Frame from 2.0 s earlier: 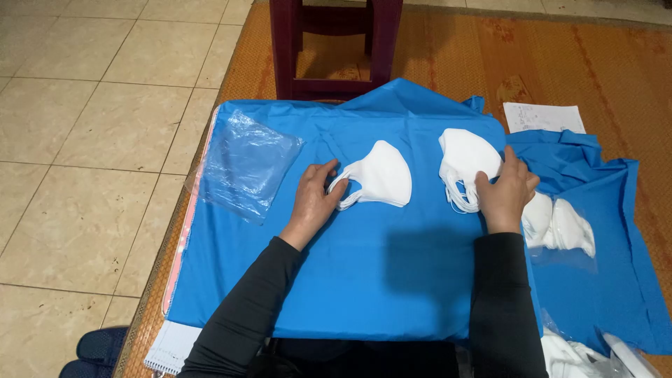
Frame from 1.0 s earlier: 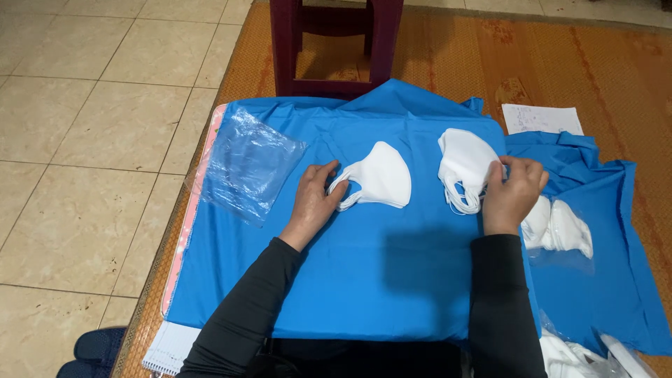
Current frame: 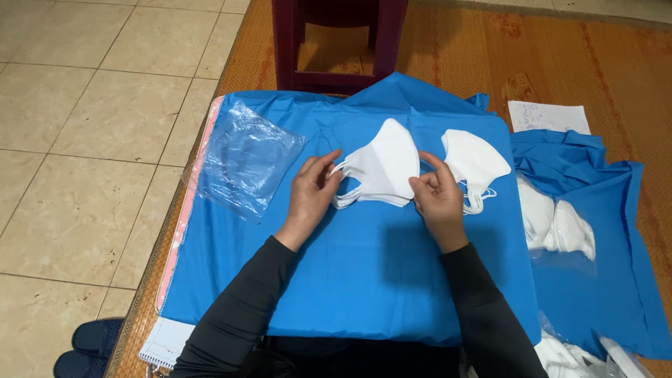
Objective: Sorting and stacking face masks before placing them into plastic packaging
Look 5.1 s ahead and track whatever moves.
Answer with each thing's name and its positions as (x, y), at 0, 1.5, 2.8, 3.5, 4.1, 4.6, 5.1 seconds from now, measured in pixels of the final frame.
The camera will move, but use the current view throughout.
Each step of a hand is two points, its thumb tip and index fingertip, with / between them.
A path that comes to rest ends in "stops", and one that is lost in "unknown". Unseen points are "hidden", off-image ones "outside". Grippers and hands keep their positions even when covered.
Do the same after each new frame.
white face mask: (386, 161) (381, 174) (381, 174) hidden hidden hidden hidden
white face mask: (475, 159) (475, 159) (423, 145) (385, 166) stops
left hand: (338, 175)/(339, 151) (345, 181)/(339, 162) (352, 186)/(343, 138) (340, 178)/(341, 157) stops
right hand: (414, 178)/(420, 155) (442, 169)/(440, 157) (455, 169)/(464, 156) (413, 183)/(414, 158) (407, 187)/(402, 172) (485, 171)/(498, 149) (478, 176)/(513, 147)

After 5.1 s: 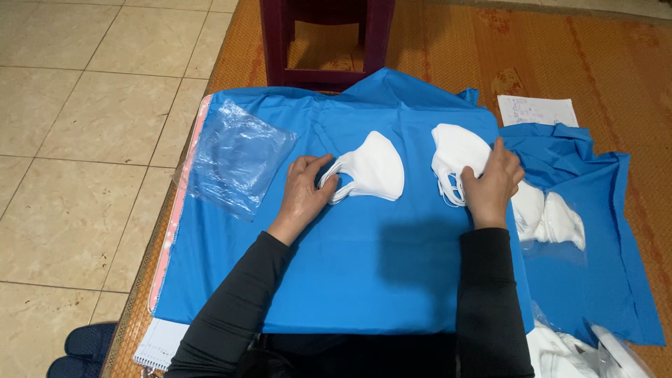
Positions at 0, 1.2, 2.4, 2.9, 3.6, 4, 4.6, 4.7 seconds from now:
white face mask: (461, 151) (407, 152) (373, 165) stops
white face mask: hidden (465, 148) (465, 148) (465, 148) (460, 150) (459, 147) (463, 141) (444, 139)
left hand: (335, 179)/(331, 158) (341, 181)/(340, 138) (336, 179)/(331, 158) (340, 175)/(329, 156) (340, 176)/(329, 156) (340, 178)/(329, 157) (344, 175)/(335, 147) (344, 175)/(338, 141)
right hand: (468, 170)/(502, 140) (440, 162)/(439, 150) (397, 175)/(400, 156) (472, 165)/(493, 141) (470, 166)/(491, 135) (469, 166)/(488, 134) (492, 145)/(493, 144) (470, 149)/(472, 146)

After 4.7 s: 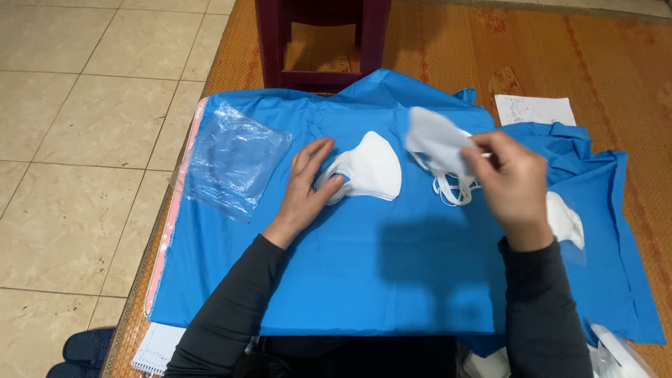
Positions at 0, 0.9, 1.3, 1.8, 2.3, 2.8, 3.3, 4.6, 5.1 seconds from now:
white face mask: (439, 141) (371, 163) (369, 167) (370, 169) (370, 169) (370, 169) (370, 169) hidden hidden
white face mask: hidden (459, 153) (459, 153) (459, 153) (455, 155) (459, 151) (456, 153) (372, 162) (369, 168)
left hand: (340, 177)/(333, 143) (326, 176)/(327, 154) (327, 186)/(329, 166) (338, 179)/(327, 162) (337, 180)/(328, 160) (338, 181)/(329, 160) (338, 182)/(329, 160) (330, 176)/(327, 155) (326, 181)/(331, 159)
right hand: (466, 150)/(468, 147) (395, 171)/(394, 154) (394, 176)/(387, 168) (470, 161)/(472, 145) (464, 173)/(489, 141) (465, 174)/(488, 145) (469, 177)/(485, 146) (399, 173)/(400, 153) (394, 177)/(386, 168)

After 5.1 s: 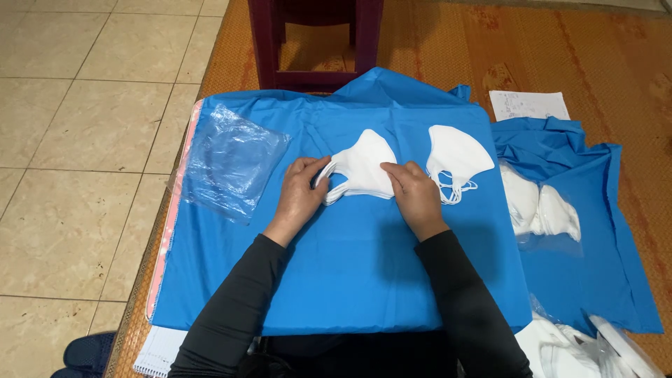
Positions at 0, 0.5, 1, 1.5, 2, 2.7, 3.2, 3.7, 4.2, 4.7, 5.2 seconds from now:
white face mask: (459, 152) (459, 152) (451, 149) (450, 147) (440, 141) (370, 156) (367, 162) stops
left hand: (324, 179)/(329, 158) (332, 170)/(321, 151) (333, 169)/(318, 149) (332, 169)/(317, 148) (335, 169)/(325, 144) (326, 170)/(324, 148) (325, 178)/(327, 161) (332, 175)/(324, 157) stops
right hand: (391, 173)/(383, 165) (443, 152)/(442, 138) (460, 159)/(477, 129) (465, 157)/(476, 137) (464, 132)/(467, 128) (397, 156)/(395, 144) (389, 165)/(385, 157) (451, 154)/(451, 138) (467, 166)/(493, 144) (469, 167)/(486, 142) (471, 163)/(484, 147)

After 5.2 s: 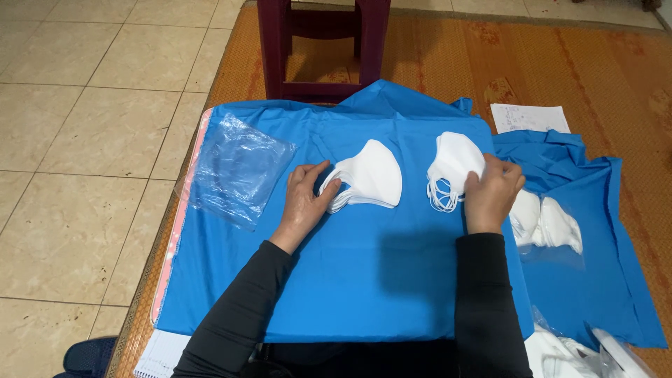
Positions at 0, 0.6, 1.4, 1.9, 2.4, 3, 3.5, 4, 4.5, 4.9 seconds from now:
white face mask: (457, 159) (384, 159) (373, 173) (371, 174) (373, 174) (373, 174) (373, 174) hidden hidden hidden
white face mask: hidden (460, 162) (460, 162) (460, 162) (460, 162) (453, 164) (451, 167) (386, 161) (367, 170) (367, 176)
left hand: (339, 183)/(328, 164) (347, 197)/(334, 147) (328, 182)/(331, 163) (329, 187)/(335, 166) (339, 183)/(330, 162) (339, 181)/(330, 162) (338, 182)/(329, 162) (344, 192)/(331, 147) (332, 181)/(330, 159) (331, 185)/(332, 164)
right hand: (474, 174)/(486, 159) (417, 170)/(420, 154) (400, 184)/(397, 164) (398, 182)/(391, 171) (462, 170)/(473, 151) (467, 179)/(482, 158) (473, 172)/(479, 165) (427, 165)/(435, 153) (400, 177)/(398, 159) (396, 180)/(388, 171)

